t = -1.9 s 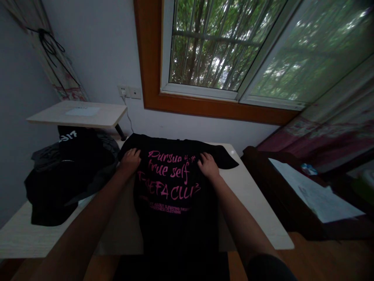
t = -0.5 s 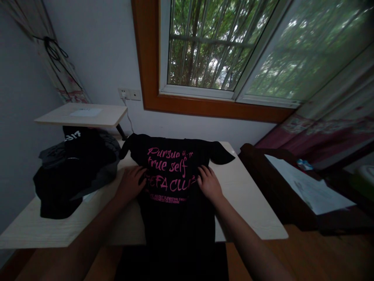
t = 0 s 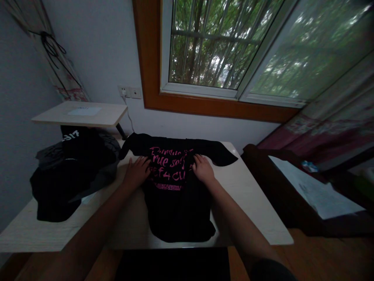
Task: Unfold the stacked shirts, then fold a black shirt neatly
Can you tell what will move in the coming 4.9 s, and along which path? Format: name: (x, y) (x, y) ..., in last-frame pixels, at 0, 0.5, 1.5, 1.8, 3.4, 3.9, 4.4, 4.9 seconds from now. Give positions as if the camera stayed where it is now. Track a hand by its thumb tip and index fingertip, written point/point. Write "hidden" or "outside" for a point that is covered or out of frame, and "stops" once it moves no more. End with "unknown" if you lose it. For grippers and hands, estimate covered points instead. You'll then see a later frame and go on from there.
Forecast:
black T-shirt with pink lettering: (175, 181) (175, 170) (176, 171) (177, 172) (173, 162) (170, 169) (171, 178) (169, 181)
left hand: (149, 169)/(152, 161) (150, 156)/(153, 150) (154, 174)/(153, 161) (151, 173)/(148, 162) (130, 160)/(126, 157) (117, 168)/(111, 160) (122, 180)/(120, 174) (115, 195)/(119, 174)
right hand: (194, 164)/(194, 156) (189, 154)/(189, 147) (195, 187)/(191, 180) (187, 216)/(186, 204) (221, 178)/(219, 177) (232, 187)/(229, 185) (220, 191)/(217, 191) (211, 185)/(211, 175)

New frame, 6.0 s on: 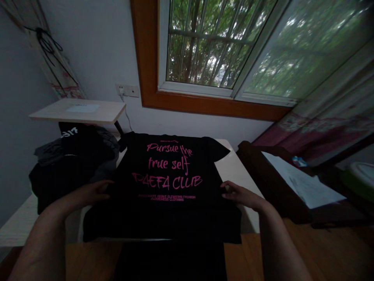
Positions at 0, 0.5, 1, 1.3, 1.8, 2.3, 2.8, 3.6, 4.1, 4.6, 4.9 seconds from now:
black T-shirt with pink lettering: (167, 182) (169, 183) (168, 179) (168, 174) (168, 172) (169, 173) (169, 173) (172, 178) (171, 176) (168, 168) (168, 168)
left hand: (109, 194)/(114, 184) (142, 167)/(142, 161) (144, 156)/(143, 150) (143, 152)/(141, 145) (140, 154)/(140, 147) (138, 169)/(139, 160) (126, 179)/(129, 172) (137, 167)/(138, 162) (139, 158)/(138, 151) (137, 151)/(134, 145) (136, 151)/(134, 145)
right hand: (223, 195)/(222, 189) (203, 167)/(207, 161) (197, 153)/(199, 148) (195, 149)/(196, 143) (201, 152)/(202, 146) (210, 161)/(212, 154) (220, 179)/(221, 168) (214, 172)/(214, 166) (203, 159)/(204, 153) (197, 148)/(197, 142) (202, 149)/(205, 142)

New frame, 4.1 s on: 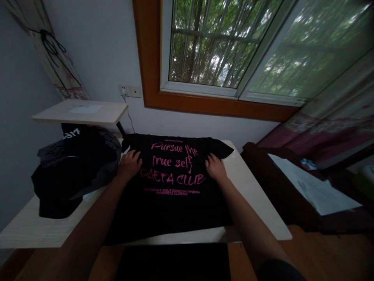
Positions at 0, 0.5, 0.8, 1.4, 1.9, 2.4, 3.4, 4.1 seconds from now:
black T-shirt with pink lettering: (173, 178) (170, 170) (170, 169) (171, 170) (170, 170) (170, 167) (170, 161) (170, 162)
left hand: (141, 160)/(140, 153) (139, 152)/(136, 146) (138, 152)/(136, 146) (138, 163)/(138, 156) (139, 166)/(139, 158) (140, 155)/(142, 149) (141, 149)/(142, 143) (132, 168)/(133, 160)
right hand: (207, 161)/(207, 155) (200, 150)/(200, 143) (205, 151)/(208, 143) (213, 162)/(215, 154) (210, 168)/(210, 161) (209, 161)/(208, 155) (206, 152)/(205, 146) (214, 169)/(215, 161)

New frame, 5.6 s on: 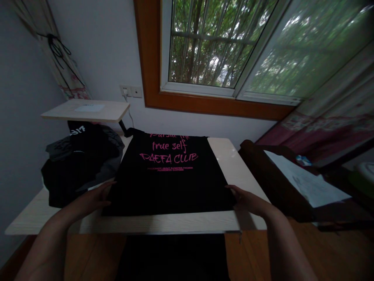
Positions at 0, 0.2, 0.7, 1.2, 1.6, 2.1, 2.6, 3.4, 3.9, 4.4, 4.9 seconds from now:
black T-shirt with pink lettering: (170, 162) (170, 162) (170, 163) (170, 167) (170, 167) (170, 168) (170, 167) (170, 168) (170, 169) (170, 174) (171, 174)
left hand: (110, 199)/(115, 181) (115, 188)/(113, 173) (122, 175)/(116, 166) (115, 184)/(113, 175) (118, 176)/(116, 166) (123, 167)/(119, 159) (122, 169)/(119, 162) (119, 176)/(121, 170) (120, 179)/(120, 173) (118, 190)/(117, 181) (125, 170)/(121, 162)
right hand: (236, 206)/(225, 189) (231, 196)/(230, 190) (221, 172)/(222, 169) (225, 184)/(224, 181) (225, 174)/(224, 170) (215, 163)/(219, 165) (217, 166)/(220, 165) (218, 172)/(220, 171) (221, 175)/(223, 174) (226, 183)/(229, 181) (218, 166)/(221, 161)

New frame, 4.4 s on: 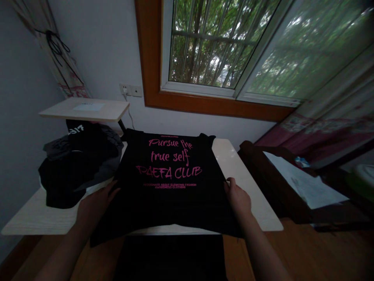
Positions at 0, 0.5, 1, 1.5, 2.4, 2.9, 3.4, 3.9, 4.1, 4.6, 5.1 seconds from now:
black T-shirt with pink lettering: (169, 175) (170, 175) (170, 175) (171, 181) (172, 185) (173, 191) stops
left hand: (116, 191)/(115, 181) (124, 170)/(120, 162) (123, 170)/(121, 164) (115, 186)/(119, 177) (119, 178)/(122, 170) (115, 195)/(119, 185) (129, 173)/(129, 171) (151, 164)/(150, 157) stops
right hand: (225, 184)/(228, 182) (218, 167)/(221, 162) (217, 165)/(219, 165) (223, 176)/(225, 175) (222, 170)/(221, 167) (227, 183)/(226, 180) (225, 166)/(225, 164) (223, 158)/(227, 158) (230, 160)/(232, 161) (238, 152)/(244, 156) (200, 166)/(198, 163)

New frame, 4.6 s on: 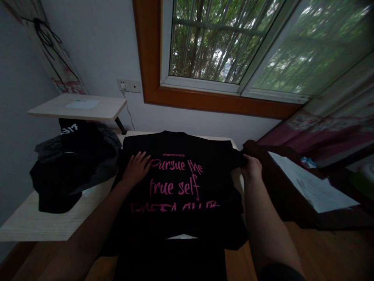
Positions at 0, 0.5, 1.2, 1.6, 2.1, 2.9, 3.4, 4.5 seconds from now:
right hand: (243, 153)/(250, 157) (202, 169)/(200, 165) (197, 160)/(195, 151) (206, 166)/(204, 159) (224, 173)/(222, 164) (213, 173)/(206, 166) (225, 157)/(223, 155) (202, 145)/(199, 141)

